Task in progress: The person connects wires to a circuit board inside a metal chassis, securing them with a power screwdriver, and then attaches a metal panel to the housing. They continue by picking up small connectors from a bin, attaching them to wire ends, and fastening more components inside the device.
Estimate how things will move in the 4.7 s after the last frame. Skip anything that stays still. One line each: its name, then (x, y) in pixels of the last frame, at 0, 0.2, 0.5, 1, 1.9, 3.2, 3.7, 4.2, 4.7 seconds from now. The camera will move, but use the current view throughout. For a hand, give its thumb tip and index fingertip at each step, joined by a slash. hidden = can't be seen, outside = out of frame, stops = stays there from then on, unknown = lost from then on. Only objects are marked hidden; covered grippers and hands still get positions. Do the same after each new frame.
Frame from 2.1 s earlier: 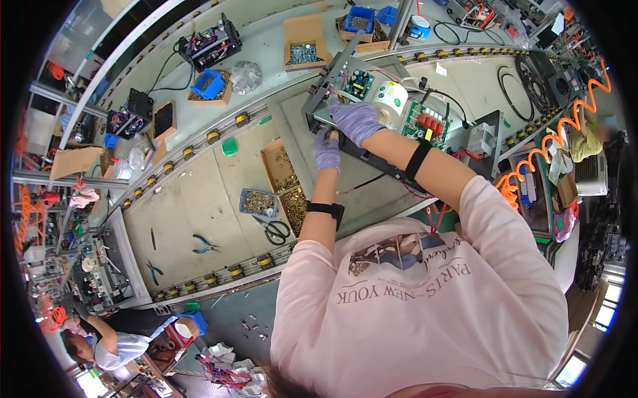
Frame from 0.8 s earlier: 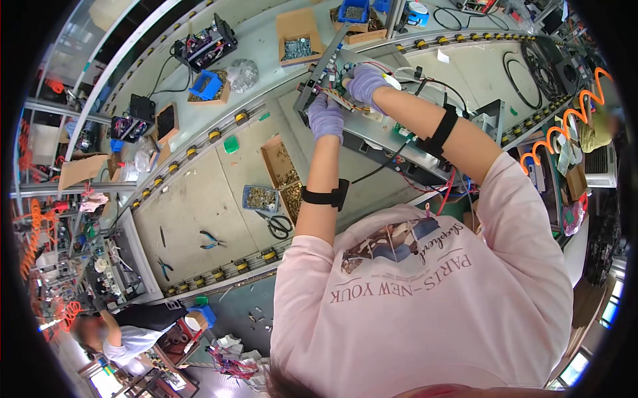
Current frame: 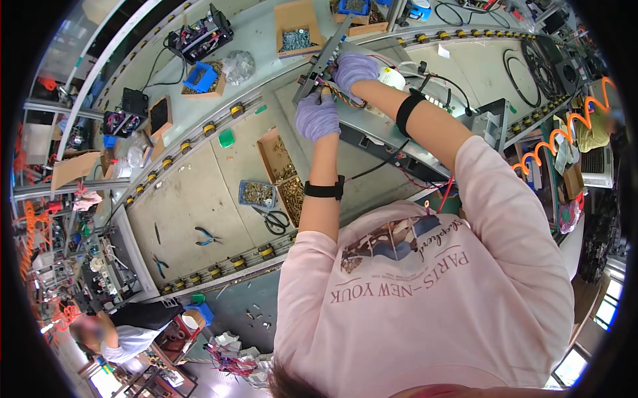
gray ribbon cable: hidden hidden hidden hidden hidden hidden hidden (338, 82) (323, 97)
multicolored wire bundle: (344, 96) (344, 94) (344, 92) (344, 95) (349, 96) (335, 89) (347, 69) (335, 78) hidden
left hand: (326, 91)/(317, 91) (329, 92)/(319, 91) (332, 94)/(322, 89) (329, 91)/(320, 92) (341, 102)/(300, 91) (333, 96)/(334, 96) (322, 115)/(316, 107) (327, 97)/(325, 93) (331, 105)/(326, 103)
right hand: (337, 72)/(344, 69) (338, 70)/(343, 66) (338, 71)/(344, 65) (332, 70)/(342, 67) (332, 70)/(342, 66) (357, 95)/(353, 89) (366, 60)/(369, 53) (348, 83)/(343, 66) (351, 103)/(346, 91)

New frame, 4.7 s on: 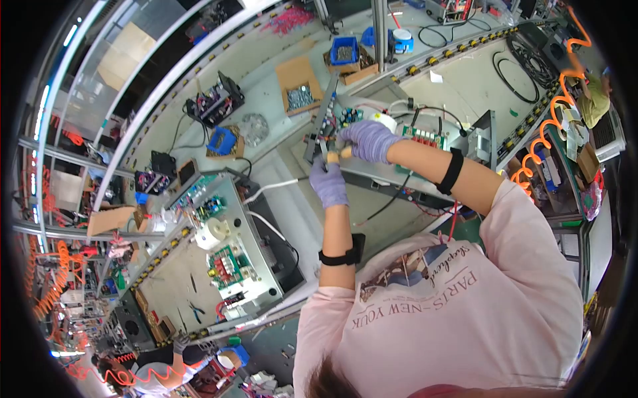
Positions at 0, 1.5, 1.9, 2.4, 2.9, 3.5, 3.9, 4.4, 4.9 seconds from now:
gray ribbon cable: (325, 151) (329, 161) (331, 159) (330, 161) (329, 162) (330, 163) (336, 170) (349, 189) (348, 189)
left hand: (334, 157)/(330, 155) (316, 148)/(299, 136) (316, 148)/(299, 137) (316, 150)/(298, 139) (314, 151)/(299, 139) (317, 147)/(300, 137) (322, 160)/(305, 151) (335, 182)/(315, 175) (333, 182)/(313, 174)
right hand: (349, 153)/(343, 143) (330, 130)/(335, 126) (326, 131)/(334, 128) (326, 131)/(335, 130) (327, 131)/(335, 130) (326, 131)/(336, 129) (328, 137)/(338, 137) (333, 151)/(342, 154) (333, 159)/(339, 156)

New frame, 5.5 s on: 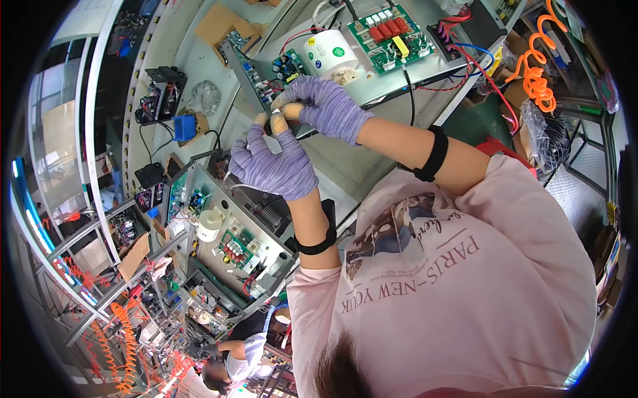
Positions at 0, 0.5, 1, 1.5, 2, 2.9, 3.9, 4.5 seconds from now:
gray ribbon cable: (279, 112) (276, 106) (299, 125) (299, 126) (301, 126) (314, 125) (314, 124) (314, 119)
left hand: (276, 122)/(256, 126) (278, 116)/(257, 121) (288, 126)/(246, 116) (286, 128)/(246, 114) (287, 128)/(248, 113) (288, 128)/(247, 120) (290, 127)/(252, 116) (299, 138)/(259, 137)
right hand: (287, 113)/(280, 103) (284, 106)/(285, 102) (277, 95)/(285, 92) (278, 94)/(285, 92) (279, 97)/(285, 93) (278, 105)/(286, 105) (278, 100)/(283, 104) (287, 84)/(289, 75)

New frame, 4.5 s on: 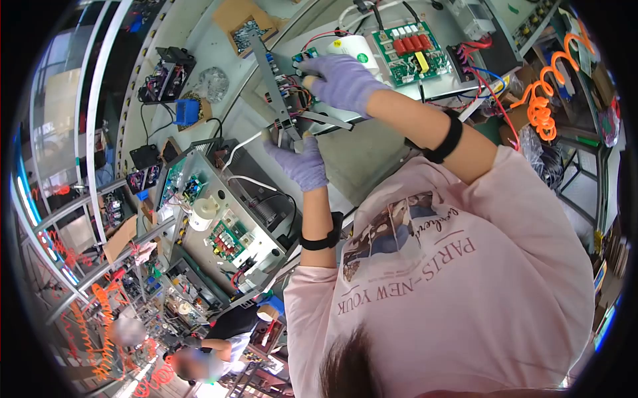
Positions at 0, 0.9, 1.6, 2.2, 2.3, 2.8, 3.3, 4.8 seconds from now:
black-sleeved red wire with white connector: (422, 94) (422, 94) (422, 94) (430, 118) (423, 119) (433, 132) (409, 162) (374, 86)
gray ribbon cable: (327, 119) (312, 115) (325, 122) stops
left hand: (310, 137)/(270, 130) (328, 127)/(306, 120) (349, 143)/(338, 135) (397, 170)/(394, 171) (391, 189)/(388, 187) (392, 215)/(386, 201) (349, 205)/(332, 195) (335, 203)/(322, 196)
right hand: (308, 82)/(310, 73) (331, 124)/(317, 90) (372, 157)/(363, 136) (418, 173)/(398, 164) (416, 176)/(398, 173) (413, 183)/(393, 170) (373, 186)/(364, 176) (298, 80)/(299, 69)

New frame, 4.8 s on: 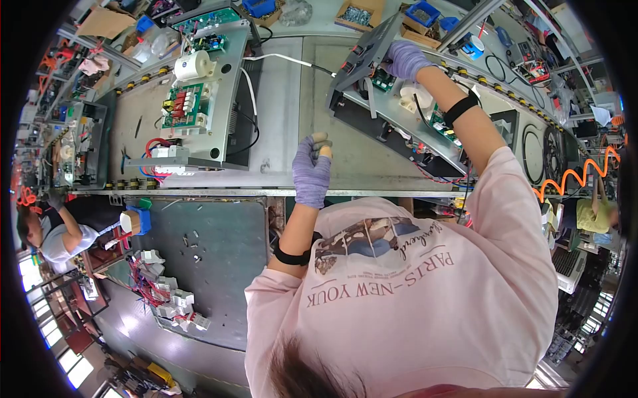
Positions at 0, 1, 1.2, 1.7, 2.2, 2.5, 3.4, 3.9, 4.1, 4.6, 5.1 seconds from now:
black-sleeved red wire with white connector: (421, 111) (417, 116) (415, 116) (406, 121) stops
gray ribbon cable: (371, 98) (371, 98) (371, 98) (372, 103) (381, 99) (379, 85) (383, 87) (383, 88) (381, 89) (383, 88) (386, 84)
left hand: (326, 151)/(322, 136) (329, 152)/(327, 140) (347, 144)/(346, 130) (378, 123)/(372, 115) (384, 118)/(381, 119) (373, 102)/(370, 91) (361, 75)/(358, 83) (374, 93)/(363, 85) (375, 99)/(364, 85) (366, 99)/(364, 76) (370, 97)/(368, 74)
right hand: (384, 63)/(389, 60) (382, 65)/(384, 61) (389, 74)/(388, 66) (399, 113)/(394, 106) (394, 115)/(390, 107) (383, 77)/(381, 68) (385, 68)/(376, 59) (382, 68)/(376, 61) (384, 67)/(378, 61) (387, 64)/(380, 56) (387, 62)/(380, 54)

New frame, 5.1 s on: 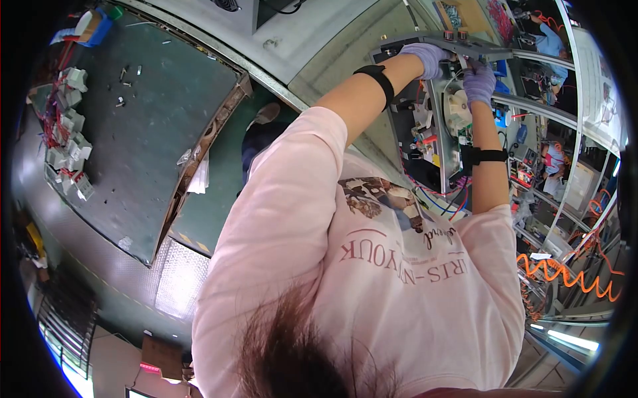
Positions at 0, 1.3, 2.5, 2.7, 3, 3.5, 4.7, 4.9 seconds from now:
open metal chassis with circuit boards: (451, 121) (458, 123) (445, 114) (432, 114) (428, 118) (433, 157) (441, 177) (442, 176)
gray-green work pallet: (379, 129) (379, 129) (379, 129) (382, 110) (375, 115) (395, 133) (409, 137) (409, 137)
left hand: (438, 73)/(450, 57) (433, 63)/(440, 35) (440, 54)/(436, 26) (371, 86)/(383, 58) (340, 103)/(363, 75) (364, 121)/(383, 96) (362, 30)/(350, 32) (371, 29)/(358, 31)
right hand: (468, 66)/(468, 56) (503, 191)/(520, 195) (477, 202)/(481, 204) (479, 203)/(484, 204) (478, 208)/(489, 209) (475, 229)/(480, 232) (478, 238)/(482, 240) (478, 238)/(482, 242)

